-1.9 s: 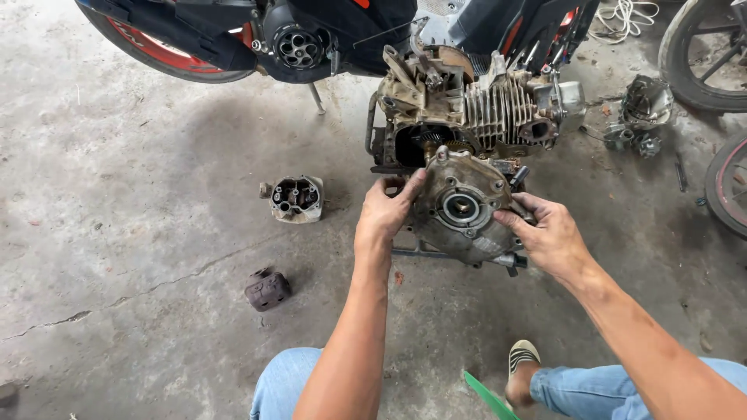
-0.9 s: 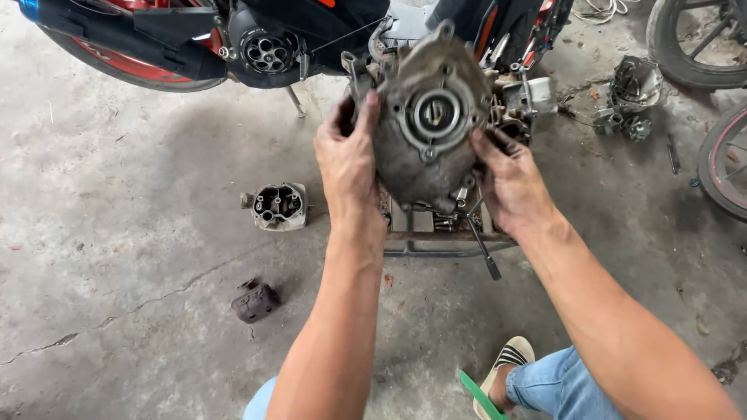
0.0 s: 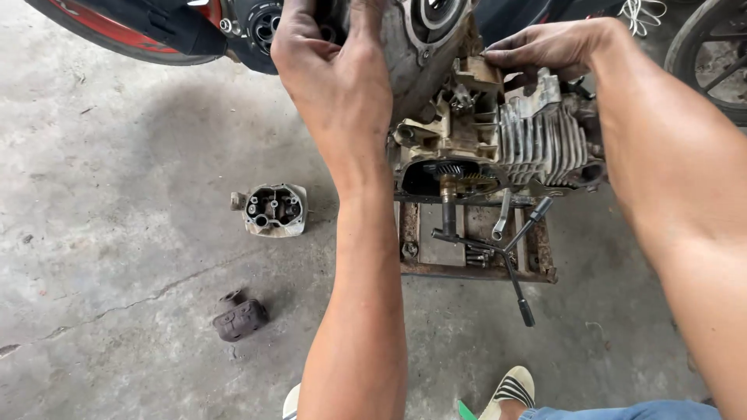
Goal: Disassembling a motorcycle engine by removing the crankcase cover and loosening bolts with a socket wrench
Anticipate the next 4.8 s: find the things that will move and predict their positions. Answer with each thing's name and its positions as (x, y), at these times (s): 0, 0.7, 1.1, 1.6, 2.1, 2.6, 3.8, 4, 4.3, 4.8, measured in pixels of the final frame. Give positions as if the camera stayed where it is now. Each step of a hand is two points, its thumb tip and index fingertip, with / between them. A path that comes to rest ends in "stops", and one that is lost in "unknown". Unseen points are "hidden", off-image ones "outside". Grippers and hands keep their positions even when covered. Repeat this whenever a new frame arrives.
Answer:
gray metal crankcase cover: (414, 29) (386, 35) (389, 41) (508, 172) (446, 213) (435, 239) (440, 206) (440, 204) (435, 198) (432, 198)
left hand: outside outside outside (429, 196)/(407, 169) (376, 189)/(370, 195) (415, 194)/(364, 224) (422, 169)/(407, 195) (431, 174)/(406, 202) (420, 166)/(405, 198) (418, 171)/(388, 195)
right hand: (489, 60)/(480, 76) (490, 44)/(482, 47) (548, 13)/(518, 43) (532, 243)/(542, 217) (502, 246)/(507, 230) (509, 214)/(479, 232) (481, 195)/(475, 208) (479, 190)/(475, 202) (472, 193)/(470, 209) (462, 204)/(463, 215)

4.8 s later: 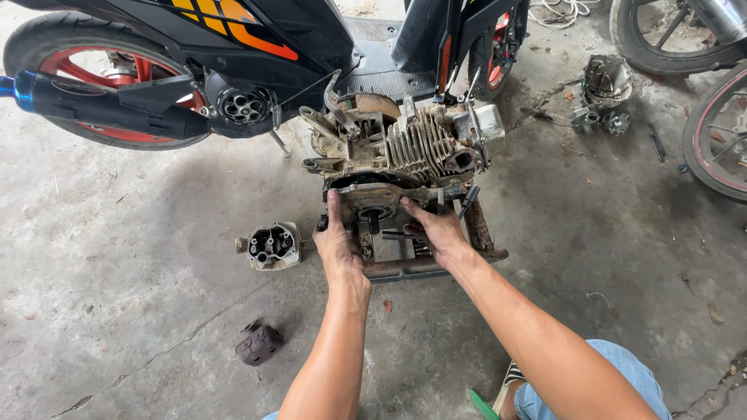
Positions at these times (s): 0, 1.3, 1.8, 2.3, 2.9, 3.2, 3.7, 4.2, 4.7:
gray metal crankcase cover: (373, 207) (373, 205) (373, 205) (374, 196) (380, 198) stops
left hand: (335, 187)/(333, 212) (352, 196)/(319, 223) (348, 201)/(326, 223) (347, 198)/(323, 221) (353, 202)/(346, 217) (348, 200)/(344, 223) (345, 212)/(345, 228) (344, 203)/(341, 225) (336, 209)/(339, 222)
right hand: (407, 206)/(418, 216) (399, 202)/(414, 210) (405, 217)/(423, 225) (398, 200)/(424, 208) (380, 269)/(395, 270) (385, 266)/(391, 261) (368, 269)/(379, 265) (356, 257)/(368, 252) (356, 243)/(369, 245)

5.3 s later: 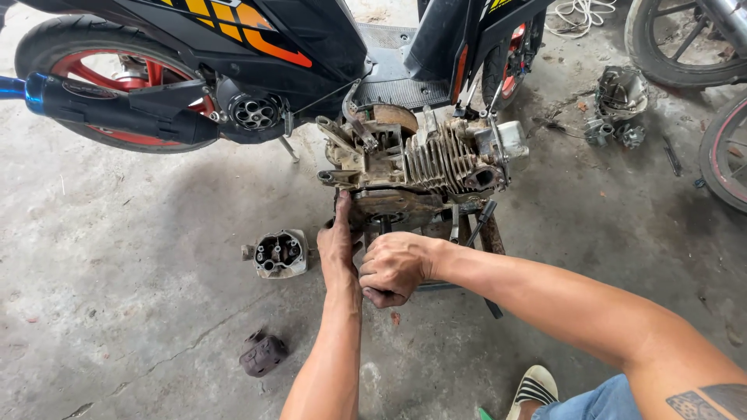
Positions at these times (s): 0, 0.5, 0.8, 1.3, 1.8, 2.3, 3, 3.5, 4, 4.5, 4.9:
silver offset ring wrench: (455, 220) (455, 220) (455, 220) (455, 220) (455, 220) (451, 215) (488, 246) (429, 232) (417, 248) (420, 237) (414, 247)
left hand: (344, 197)/(343, 227) (346, 200)/(328, 228) (347, 194)/(328, 220) (357, 201)/(316, 170) (354, 199)/(308, 169) (355, 199)/(309, 171) (353, 179)/(320, 207) (333, 194)/(340, 223) (322, 201)/(340, 222) (306, 207)/(337, 222) (306, 206)/(337, 226)
right hand: (366, 292)/(379, 284) (370, 264)/(380, 255) (359, 260)/(379, 257) (451, 259)/(465, 251) (455, 249)/(474, 261) (439, 224)/(455, 220) (504, 259)/(506, 257) (429, 236)/(432, 232) (421, 256)/(424, 256) (419, 250)/(422, 253) (416, 251)/(420, 252)

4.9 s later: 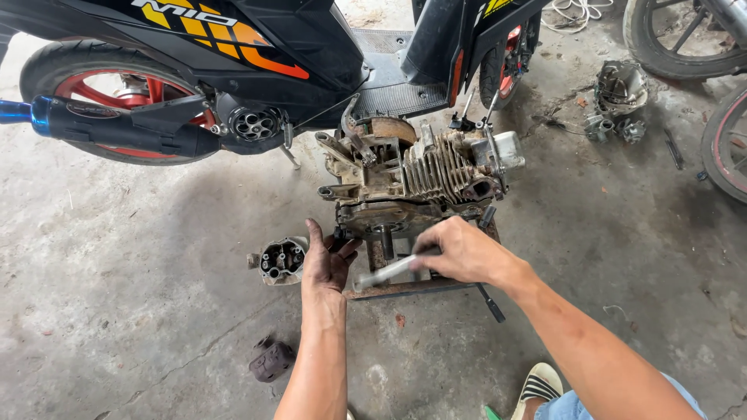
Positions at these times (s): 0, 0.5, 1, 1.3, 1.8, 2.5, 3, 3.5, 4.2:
silver offset ring wrench: (411, 265) (424, 242) (436, 319) (427, 306) (434, 290) (421, 304) (415, 305) (426, 295) (423, 320)
left hand: (305, 221)/(337, 238) (341, 220)/(342, 233) (345, 214)/(339, 231) (347, 214)/(340, 230) (346, 214)/(341, 229) (345, 211)/(345, 223) (339, 214)/(342, 224) (340, 212)/(333, 223) (355, 217)/(342, 240)
right hand: (415, 264)/(419, 263) (430, 252)/(427, 251) (431, 307)/(424, 305) (416, 294)/(408, 292) (423, 280)/(417, 279) (407, 295)/(391, 289) (395, 304)/(385, 294) (411, 288)/(397, 275) (411, 302)/(401, 302)

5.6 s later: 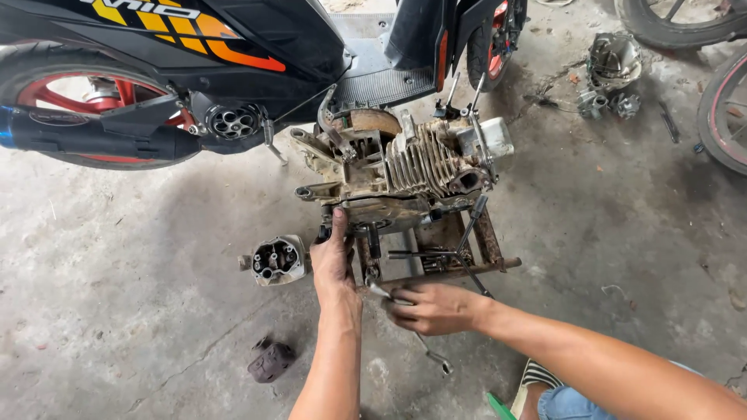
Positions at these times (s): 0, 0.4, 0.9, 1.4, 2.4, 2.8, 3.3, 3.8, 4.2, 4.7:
silver offset ring wrench: (412, 330) (407, 274) (411, 272) (416, 269) (413, 301) (396, 292) (392, 292) (390, 294) (388, 280) (395, 286)
left hand: (342, 207)/(333, 229) (334, 209)/(334, 228) (340, 203)/(323, 234) (340, 206)/(320, 234) (331, 204)/(333, 228) (332, 200)/(300, 223) (344, 222)/(312, 177) (334, 219)/(304, 177) (336, 220)/(302, 178) (334, 214)/(300, 174)
right hand: (394, 316)/(394, 315) (410, 246)/(403, 250) (410, 249)/(396, 249) (408, 252)/(405, 248) (390, 273)/(391, 272) (395, 262)/(387, 258) (379, 278)/(370, 272) (368, 274)/(356, 268) (370, 264)/(360, 256) (374, 267)/(373, 260)

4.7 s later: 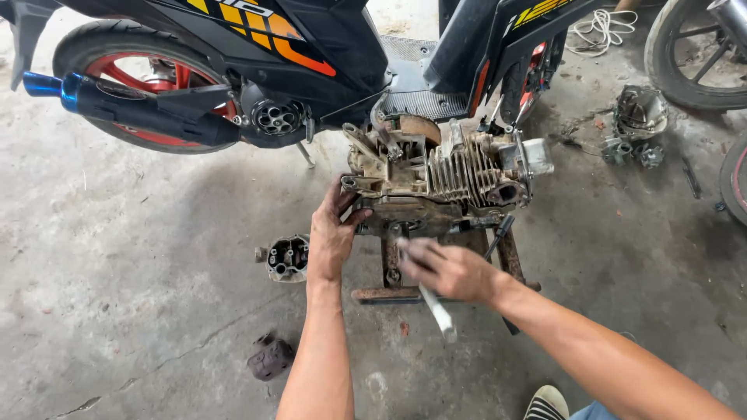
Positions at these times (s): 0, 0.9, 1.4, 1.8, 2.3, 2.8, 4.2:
silver offset ring wrench: (425, 288) (430, 273) (428, 267) (430, 282) (445, 299) (452, 296) hidden
left hand: (371, 214)/(344, 172) (382, 218)/(349, 176) (384, 203)/(346, 165) (390, 208)/(355, 166) (415, 213)/(339, 163) (412, 215)/(341, 166) (402, 200)/(360, 165)
right hand: (406, 268)/(406, 261) (421, 254)/(408, 241) (422, 257)/(410, 236) (424, 277)/(409, 247) (430, 279)/(418, 271) (441, 291)/(424, 262) (475, 299)/(466, 289)

